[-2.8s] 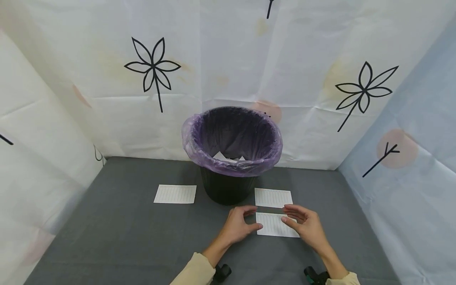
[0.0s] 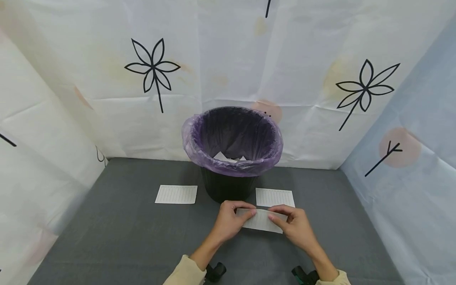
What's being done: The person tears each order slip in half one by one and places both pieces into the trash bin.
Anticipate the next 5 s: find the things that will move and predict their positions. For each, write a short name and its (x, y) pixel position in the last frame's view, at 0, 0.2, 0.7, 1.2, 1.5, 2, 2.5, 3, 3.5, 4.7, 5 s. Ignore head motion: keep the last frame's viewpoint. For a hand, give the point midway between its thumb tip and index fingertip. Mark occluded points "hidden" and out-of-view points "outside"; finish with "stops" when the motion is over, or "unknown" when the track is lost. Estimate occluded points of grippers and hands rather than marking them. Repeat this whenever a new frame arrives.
white lined order slip: (262, 220) (257, 217) (245, 214) (239, 213) (237, 213) (236, 213) (236, 215) (234, 215) (233, 215) (234, 212) (235, 210)
left hand: (256, 212) (252, 210) (241, 207) (236, 206) (234, 205) (234, 205) (233, 206) (233, 206) (232, 204) (229, 203) (228, 202)
right hand: (268, 214) (262, 211) (248, 208) (239, 206) (237, 205) (236, 205) (235, 206) (235, 206) (234, 205) (239, 203) (240, 202)

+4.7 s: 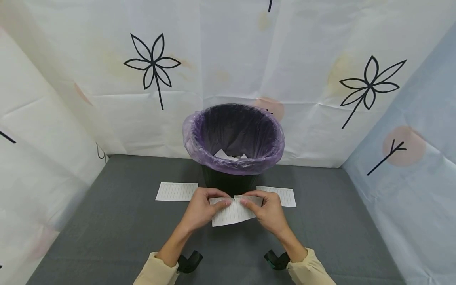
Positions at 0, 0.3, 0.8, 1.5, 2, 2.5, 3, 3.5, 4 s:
white lined order slip: (234, 211) (235, 208) (236, 208) (227, 201) (219, 202) (223, 194) (227, 171) (227, 147) (229, 122)
left hand: (230, 202) (228, 201) (228, 199) (222, 195) (217, 194) (221, 186) (226, 162) (229, 135) (231, 109)
right hand: (240, 201) (241, 201) (241, 201) (250, 198) (255, 197) (259, 186) (259, 168) (261, 142) (256, 115)

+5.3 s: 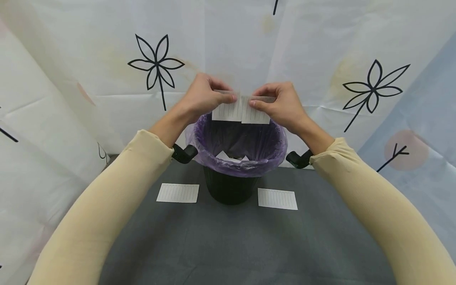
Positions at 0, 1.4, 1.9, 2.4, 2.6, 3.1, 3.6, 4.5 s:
left hand: (235, 97) (233, 109) (228, 124) (222, 143) (218, 153) (218, 179) (213, 193) (189, 195)
right hand: (249, 101) (248, 112) (255, 128) (260, 154) (260, 164) (257, 187) (254, 198) (245, 214)

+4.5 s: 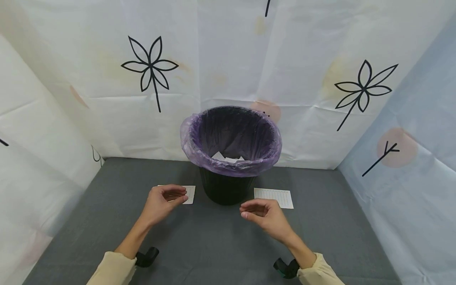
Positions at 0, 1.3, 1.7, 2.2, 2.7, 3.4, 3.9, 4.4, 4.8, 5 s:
white lined order slip: (178, 194) (178, 194) (174, 199) (173, 202) (175, 204) (184, 213) (198, 217) (210, 221) (218, 220) (222, 221)
left hand: (185, 195) (160, 190) (162, 196) (163, 200) (165, 201) (174, 202) (190, 207) (204, 209) (211, 208) (215, 209)
right hand: (241, 213) (189, 210) (184, 202) (184, 201) (183, 204) (194, 209) (207, 210) (221, 209) (229, 208) (230, 209)

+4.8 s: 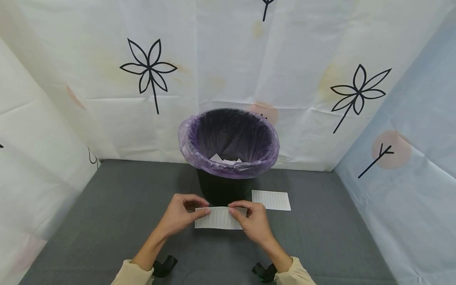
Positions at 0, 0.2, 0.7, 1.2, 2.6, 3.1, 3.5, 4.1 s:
white lined order slip: (219, 218) (222, 219) (228, 220) (229, 219) (227, 218) (227, 215) (228, 216) (222, 210)
left hand: (209, 210) (213, 211) (223, 212) (226, 212) (227, 207) (224, 205) (222, 207) (216, 202)
right hand: (227, 210) (229, 211) (232, 212) (231, 212) (230, 209) (233, 208) (237, 207) (245, 204)

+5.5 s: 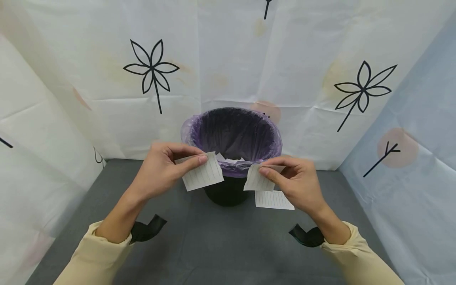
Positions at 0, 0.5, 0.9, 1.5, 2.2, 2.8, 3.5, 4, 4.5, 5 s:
white lined order slip: (209, 171) (217, 149) (224, 132) (230, 117) (233, 108) (227, 140) hidden hidden hidden hidden
left hand: (203, 162) (214, 140) (222, 119) (226, 103) (228, 94) (228, 99) (232, 118) (235, 142) (249, 170) (259, 195)
right hand: (260, 171) (261, 149) (258, 130) (251, 109) (246, 98) (244, 103) (247, 119) (256, 139) (266, 161) (276, 183)

